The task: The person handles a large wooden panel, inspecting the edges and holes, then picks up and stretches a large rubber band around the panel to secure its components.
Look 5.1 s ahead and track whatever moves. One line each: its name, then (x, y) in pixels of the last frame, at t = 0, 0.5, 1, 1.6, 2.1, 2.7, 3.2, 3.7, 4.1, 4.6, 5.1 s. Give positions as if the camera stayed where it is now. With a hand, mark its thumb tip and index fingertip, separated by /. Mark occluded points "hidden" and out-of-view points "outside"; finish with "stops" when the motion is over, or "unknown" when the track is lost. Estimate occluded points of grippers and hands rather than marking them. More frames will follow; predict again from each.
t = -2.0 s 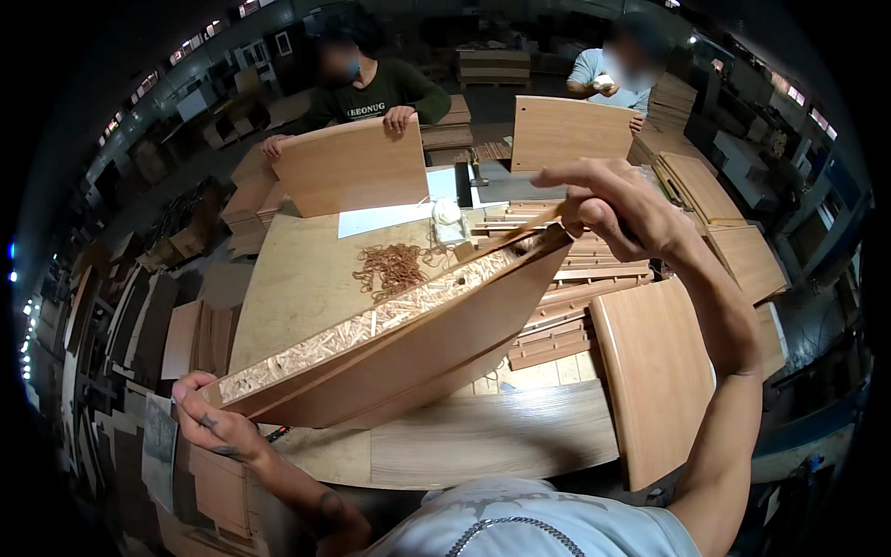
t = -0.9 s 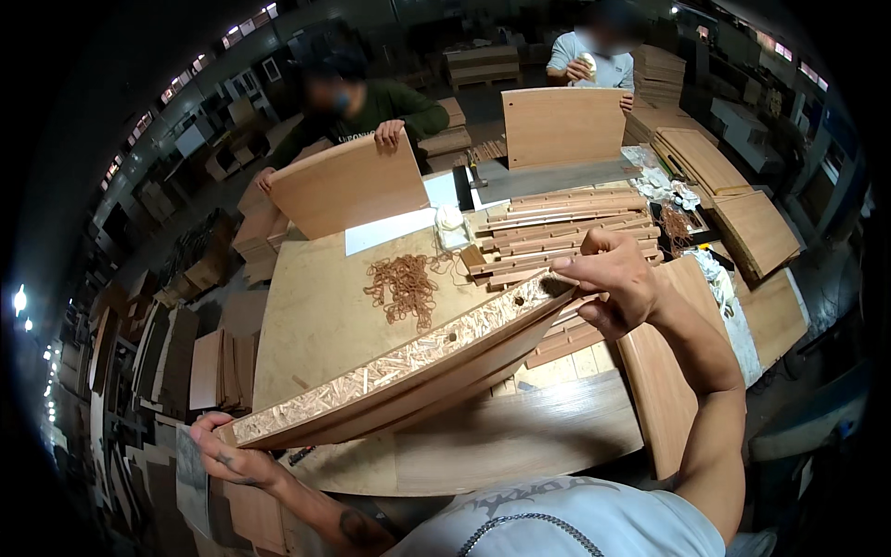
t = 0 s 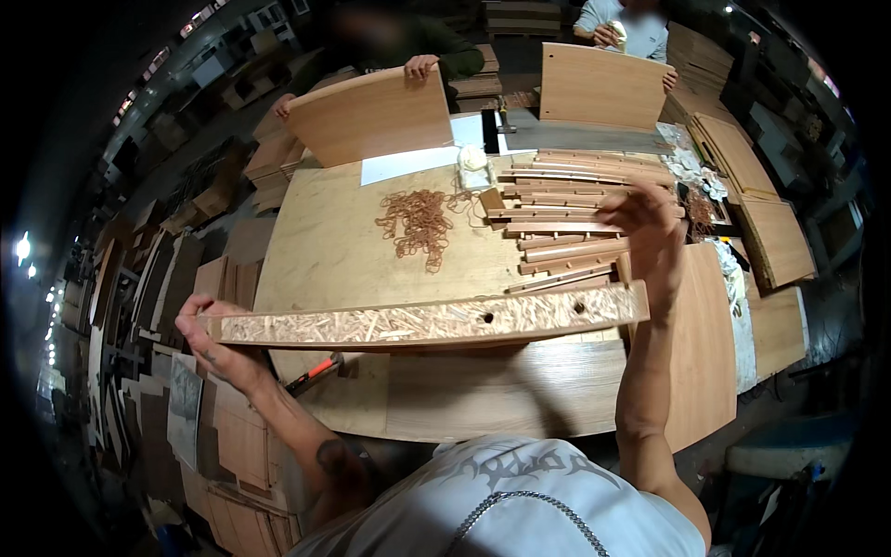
large wooden panel with chipboard edge: (425, 338) (415, 316) (429, 350) (453, 319) (487, 330) (462, 345) (425, 344) (405, 349) (385, 370) (470, 350) (469, 324)
large brown rubber band: (426, 299) (408, 300) (431, 354) (446, 320) (485, 336) (462, 347) (422, 341) (410, 325) (377, 370) (468, 367) (464, 329)
left hand: (180, 325)/(207, 299) (245, 319)/(251, 281) (230, 365)/(248, 308) (313, 344)/(309, 314) (291, 349)/(271, 313) (236, 337)/(234, 278) (241, 313)/(260, 287) (253, 313)/(271, 281) (202, 314)/(235, 295) (234, 355)/(226, 330) (199, 325)/(205, 310)
right hand: (678, 225)/(633, 182) (611, 296)/(592, 301) (680, 347)/(671, 301) (673, 327)/(657, 292) (629, 339)/(631, 296) (702, 303)/(682, 256) (728, 298)/(703, 257) (742, 269)/(711, 218) (727, 263)/(706, 255) (748, 319)/(724, 296) (741, 279)/(718, 258)

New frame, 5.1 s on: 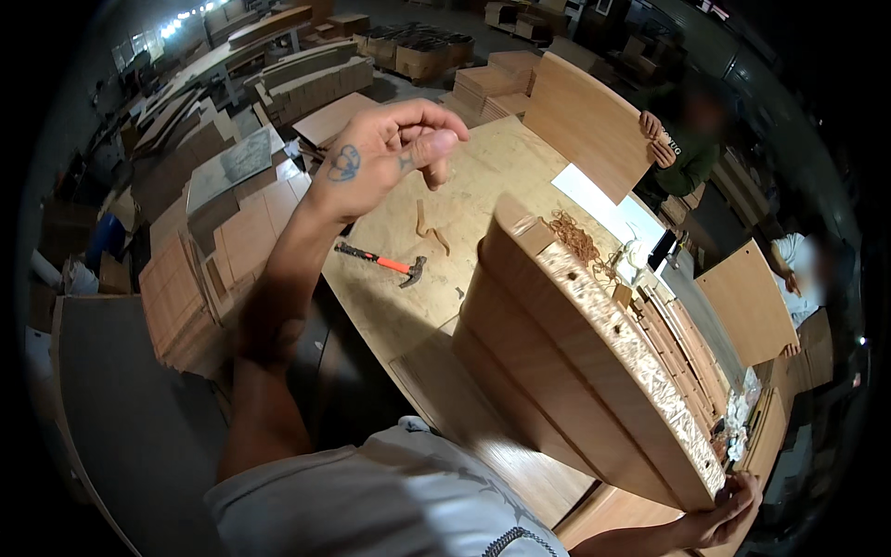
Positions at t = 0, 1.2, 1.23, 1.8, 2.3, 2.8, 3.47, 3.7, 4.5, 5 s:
large wooden panel with chipboard edge: (578, 369) (606, 320) (615, 317) (655, 291) (574, 370) (432, 323) (393, 337) (384, 355) (395, 384) (402, 394)
large brown rubber band: (571, 369) (673, 313) (691, 308) (661, 509) hidden hidden hidden hidden (477, 361) (476, 368)
bunch of brown rubber bands: hidden hidden hidden hidden hidden (558, 383) (559, 383) (581, 416) (541, 367) (589, 395)
left hand: (455, 145)/(460, 142) (517, 425)/(514, 438) (520, 420)/(517, 438) (469, 245)/(511, 247) (448, 157)/(478, 144) (303, 134)/(358, 135) (282, 103)/(361, 148) (270, 109)/(351, 147) (277, 121)/(364, 159) (264, 137)/(354, 171)
right hand: (749, 496)/(745, 476) (718, 341)/(757, 327) (742, 358)/(783, 340) (705, 545)/(724, 531) (554, 457)/(542, 440) (567, 450)/(563, 445) (558, 396)/(560, 393) (605, 424)/(609, 422) (529, 379)/(533, 376) (623, 413)/(623, 406)

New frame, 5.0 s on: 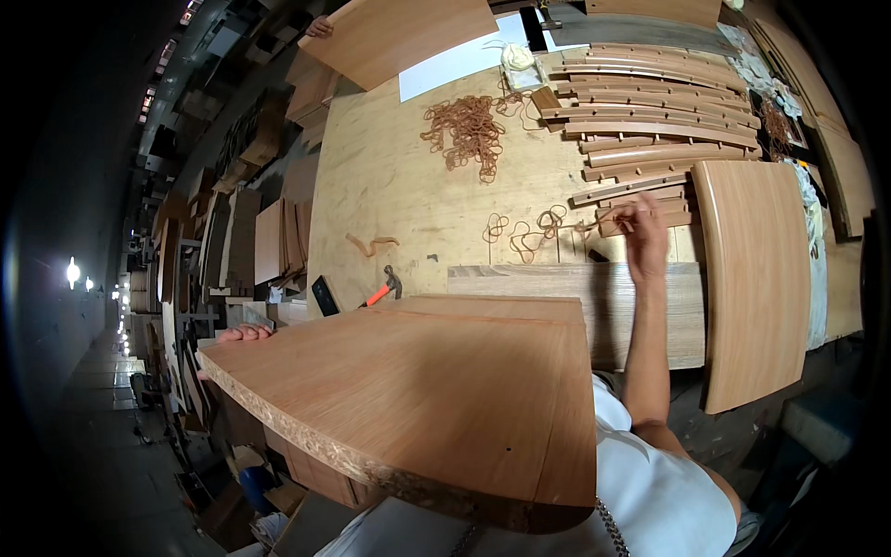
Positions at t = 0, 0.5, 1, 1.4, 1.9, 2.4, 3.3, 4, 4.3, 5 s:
large wooden panel with chipboard edge: (432, 397) (424, 399) (418, 406) (423, 408) (415, 401) (415, 402) (413, 405) (407, 395) (413, 398) (419, 408)
large brown rubber band: (466, 317) (479, 311) (489, 306) (490, 307) (490, 308) hidden hidden hidden (492, 305) (492, 306)
bunch of brown rubber bands: (592, 223) (642, 250) (645, 254) (636, 277) (619, 289) (680, 305) (644, 289) (618, 279) (643, 217) (595, 229)
left hand: (194, 381)/(232, 341) (197, 380)/(229, 337) (203, 381)/(231, 339) (204, 385)/(232, 343) (203, 388)/(228, 346) (199, 386)/(225, 347) (203, 391)/(227, 354) (194, 367)/(223, 328) (200, 380)/(227, 340) (202, 365)/(233, 320)
right hand: (640, 203)/(637, 194) (681, 231)/(682, 205) (665, 256)/(662, 235) (708, 253)/(702, 233) (687, 273)/(685, 269) (693, 290)/(698, 285) (655, 280)/(657, 273) (626, 265)/(625, 266) (673, 206)/(671, 190) (593, 212)/(591, 210)

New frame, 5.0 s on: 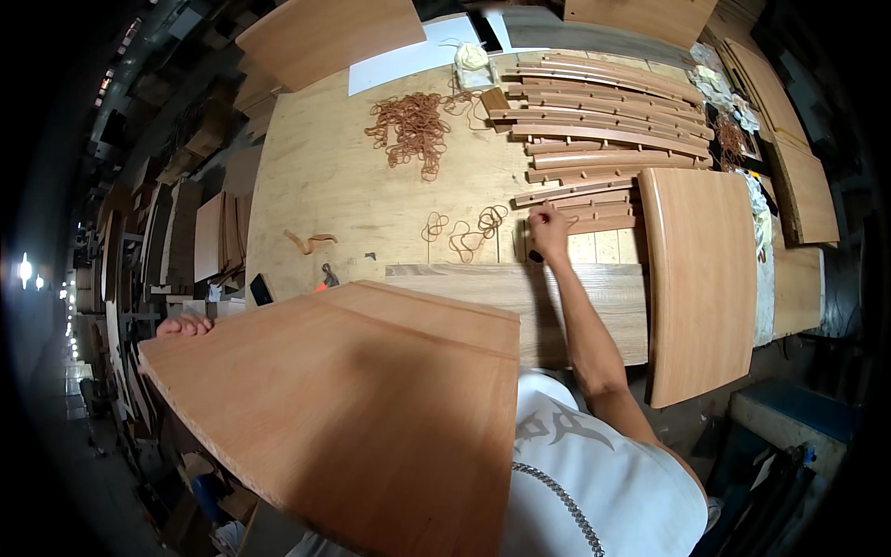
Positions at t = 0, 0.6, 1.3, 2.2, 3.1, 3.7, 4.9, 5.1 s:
large wooden panel with chipboard edge: (362, 411) (384, 334) (365, 255) (305, 276) (365, 265) (414, 305) (403, 265) (385, 272)
bunch of brown rubber bands: (536, 230) (514, 222) (364, 68) (194, 223) (355, 196) (466, 328) (427, 277) (406, 283)
left hand: (145, 372)/(173, 324) (140, 292)/(182, 254) (174, 258)/(196, 223) (204, 249)/(246, 242) (235, 254)/(247, 231) (219, 253)/(225, 231) (229, 254)/(215, 249) (212, 270)/(224, 244)
right hand: (535, 214)/(532, 212) (525, 199)/(522, 200) (342, 43)/(317, 35) (131, 265)/(122, 247) (261, 329)/(185, 292) (539, 539)/(624, 496) (819, 466)/(841, 415) (785, 430)/(793, 338)

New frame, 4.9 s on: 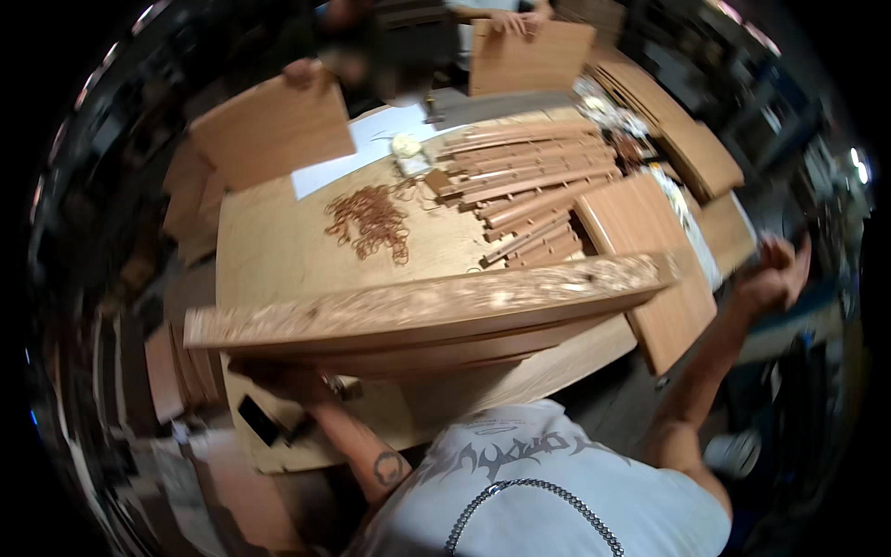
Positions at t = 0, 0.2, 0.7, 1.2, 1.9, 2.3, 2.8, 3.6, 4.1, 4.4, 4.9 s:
large wooden panel with chipboard edge: (439, 323) (435, 327) (432, 327) (489, 326) (510, 328) (501, 335) (496, 337) (495, 353) (499, 351) (500, 352) (504, 330)
bunch of brown rubber bands: (445, 338) (431, 347) (440, 340) (491, 343) (518, 349) hidden hidden hidden hidden hidden (509, 349)
left hand: (255, 353)/(227, 354) (244, 369)/(239, 346) (182, 343)/(200, 300) (168, 358)/(196, 312) (163, 374)/(203, 340) (164, 375)/(203, 345) (166, 380)/(202, 338) (164, 388)/(197, 347) (165, 387)/(199, 349) (164, 389)/(198, 347) (166, 367)/(200, 325)
right hand: (795, 271)/(787, 243) (756, 267)/(728, 228) (656, 296)/(640, 251) (678, 300)/(623, 268) (678, 321)/(662, 253) (649, 330)/(655, 313) (639, 333)/(664, 308) (640, 341)/(653, 325) (651, 347)/(664, 316) (652, 348)/(657, 321) (663, 325)/(691, 260)

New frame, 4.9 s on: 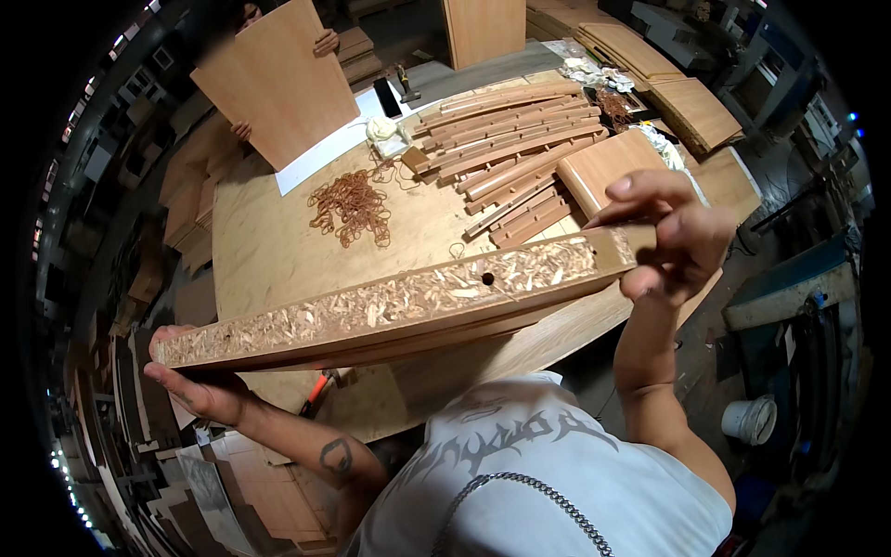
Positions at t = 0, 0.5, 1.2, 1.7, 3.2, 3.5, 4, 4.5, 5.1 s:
large wooden panel with chipboard edge: (411, 317) (415, 281) (397, 248) (383, 246) (378, 320) (379, 314) (419, 246) (408, 263) (303, 401)
large brown rubber band: hidden (480, 342) (463, 350) (451, 347) (395, 421) (405, 414) (434, 363) (449, 358) (468, 406)
bunch of brown rubber bands: (418, 338) (422, 282) (385, 221) (365, 219) (378, 274) (363, 257) (398, 175) (374, 207) (199, 408)
left hand: (144, 375)/(170, 334) (144, 340)/(163, 296) (192, 300)/(201, 266) (177, 300)/(187, 263) (189, 329)/(212, 301) (202, 323)/(234, 282) (352, 345)/(353, 337) (293, 347)/(304, 324) (330, 511)/(320, 466)
right hand: (622, 302)/(654, 216) (595, 249)/(564, 207) (562, 173)/(542, 145) (767, 213)/(748, 163) (674, 165)/(633, 138) (679, 157)/(639, 134) (607, 188)/(591, 161) (528, 302)/(524, 292) (427, 289)/(431, 268)

